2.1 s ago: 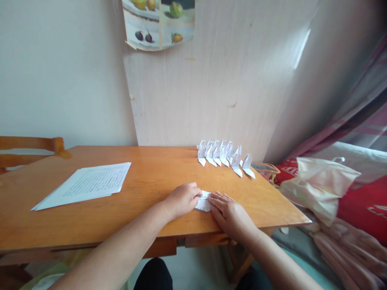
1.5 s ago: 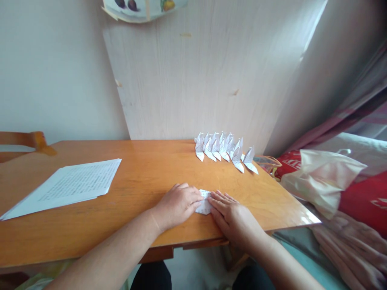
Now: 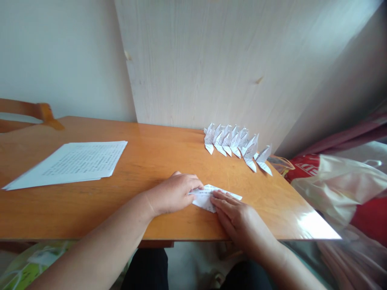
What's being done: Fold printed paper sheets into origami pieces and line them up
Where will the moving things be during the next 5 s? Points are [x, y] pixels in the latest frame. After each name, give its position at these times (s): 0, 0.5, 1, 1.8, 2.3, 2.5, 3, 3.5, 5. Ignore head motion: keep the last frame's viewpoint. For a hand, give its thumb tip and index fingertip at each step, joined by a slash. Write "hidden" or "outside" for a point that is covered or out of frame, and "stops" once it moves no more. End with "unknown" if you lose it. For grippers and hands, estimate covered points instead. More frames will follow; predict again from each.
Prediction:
partly folded printed paper: [207, 197] [206, 198] [211, 200] [211, 198] [211, 198] [211, 198] [211, 198] [211, 198] [215, 199]
left hand: [196, 195]/[204, 193] [189, 181]/[194, 185] [203, 209]/[208, 203] [204, 203]/[204, 205] [200, 202]/[201, 207] [202, 200]/[200, 205] [206, 198]/[201, 203] [204, 199]/[201, 202] [206, 200]/[213, 204]
right hand: [219, 211]/[207, 200] [220, 211]/[208, 200] [224, 213]/[211, 200] [221, 208]/[211, 210] [220, 201]/[222, 211] [220, 200]/[222, 207] [219, 199]/[223, 205] [220, 199]/[224, 204] [224, 200]/[227, 203]

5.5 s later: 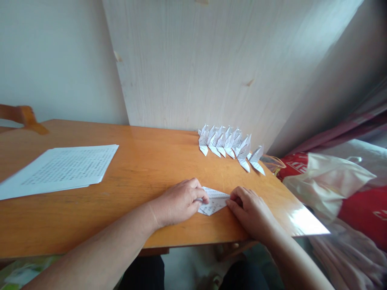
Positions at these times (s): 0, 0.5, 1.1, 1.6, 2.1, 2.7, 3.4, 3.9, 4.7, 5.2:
partly folded printed paper: [212, 201] [209, 201] [203, 201] [202, 200] [202, 199] [202, 200] [202, 200] [203, 200] [202, 202] [210, 202]
left hand: [199, 202]/[209, 205] [202, 202]/[207, 204] [190, 196]/[195, 196] [186, 201]/[194, 195] [183, 206]/[187, 210] [183, 205]/[186, 210] [191, 198]/[188, 204] [207, 204]/[190, 202] [186, 200]/[191, 201] [202, 208]/[203, 211]
right hand: [230, 200]/[232, 204] [219, 216]/[206, 206] [213, 218]/[199, 209] [211, 217]/[199, 209] [205, 222]/[198, 209] [197, 227]/[192, 210] [211, 215]/[204, 196] [216, 214]/[206, 196] [218, 211]/[209, 200] [222, 215]/[210, 200]

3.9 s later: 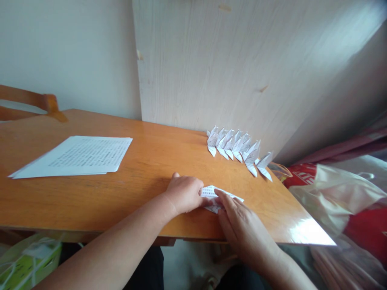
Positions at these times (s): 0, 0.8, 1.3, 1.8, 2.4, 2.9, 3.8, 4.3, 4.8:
partly folded printed paper: [212, 198] [212, 199] [218, 200] [217, 200] [219, 199] [219, 199] [221, 197] [222, 204] [219, 205]
left hand: [216, 202]/[199, 199] [196, 196]/[201, 197] [211, 205]/[212, 208] [209, 204]/[212, 209] [208, 204]/[212, 211] [209, 204]/[212, 210] [211, 201]/[215, 203] [221, 208]/[221, 202] [210, 205]/[220, 203]
right hand: [224, 212]/[215, 194] [226, 210]/[218, 198] [230, 214]/[219, 199] [232, 210]/[222, 201] [234, 220]/[222, 207] [244, 223]/[232, 207] [237, 217]/[231, 208] [211, 248]/[206, 226] [236, 217]/[225, 206]

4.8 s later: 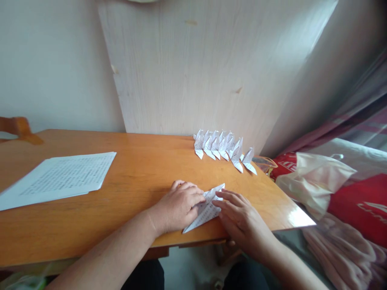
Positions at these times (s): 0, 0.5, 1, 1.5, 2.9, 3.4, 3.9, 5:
partly folded printed paper: [207, 206] [205, 202] stops
left hand: [198, 208]/[208, 204] [200, 213]/[205, 205] [194, 210]/[201, 206] [197, 206]/[197, 207] [195, 205]/[194, 208] [196, 199]/[194, 206] [195, 200]/[194, 205] [196, 199]/[197, 201]
right hand: [223, 215]/[212, 207] [210, 218]/[204, 204] [214, 209]/[203, 205] [214, 210]/[205, 205] [210, 204]/[209, 209] [210, 201]/[212, 206] stops

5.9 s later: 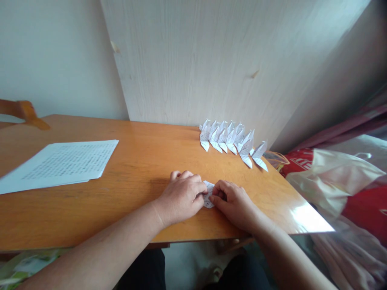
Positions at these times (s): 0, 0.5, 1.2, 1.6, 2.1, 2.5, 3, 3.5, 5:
right hand: [214, 197]/[217, 199] [215, 197]/[216, 199] [215, 197]/[215, 198] [215, 196]/[216, 199] [216, 197]/[216, 199] [215, 196]/[216, 198] [214, 196]/[207, 194] unknown

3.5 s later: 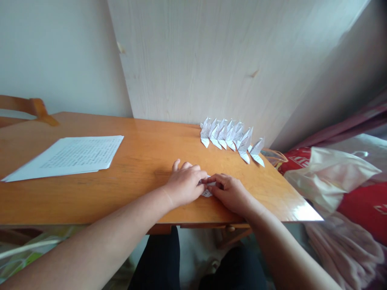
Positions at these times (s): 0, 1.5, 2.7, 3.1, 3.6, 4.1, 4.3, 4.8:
left hand: [205, 184]/[205, 185] [204, 185]/[204, 185] [197, 184]/[191, 191] [197, 183]/[193, 190] [202, 185]/[193, 191] [199, 187]/[192, 190] [193, 187]/[190, 187] [184, 184]/[185, 183]

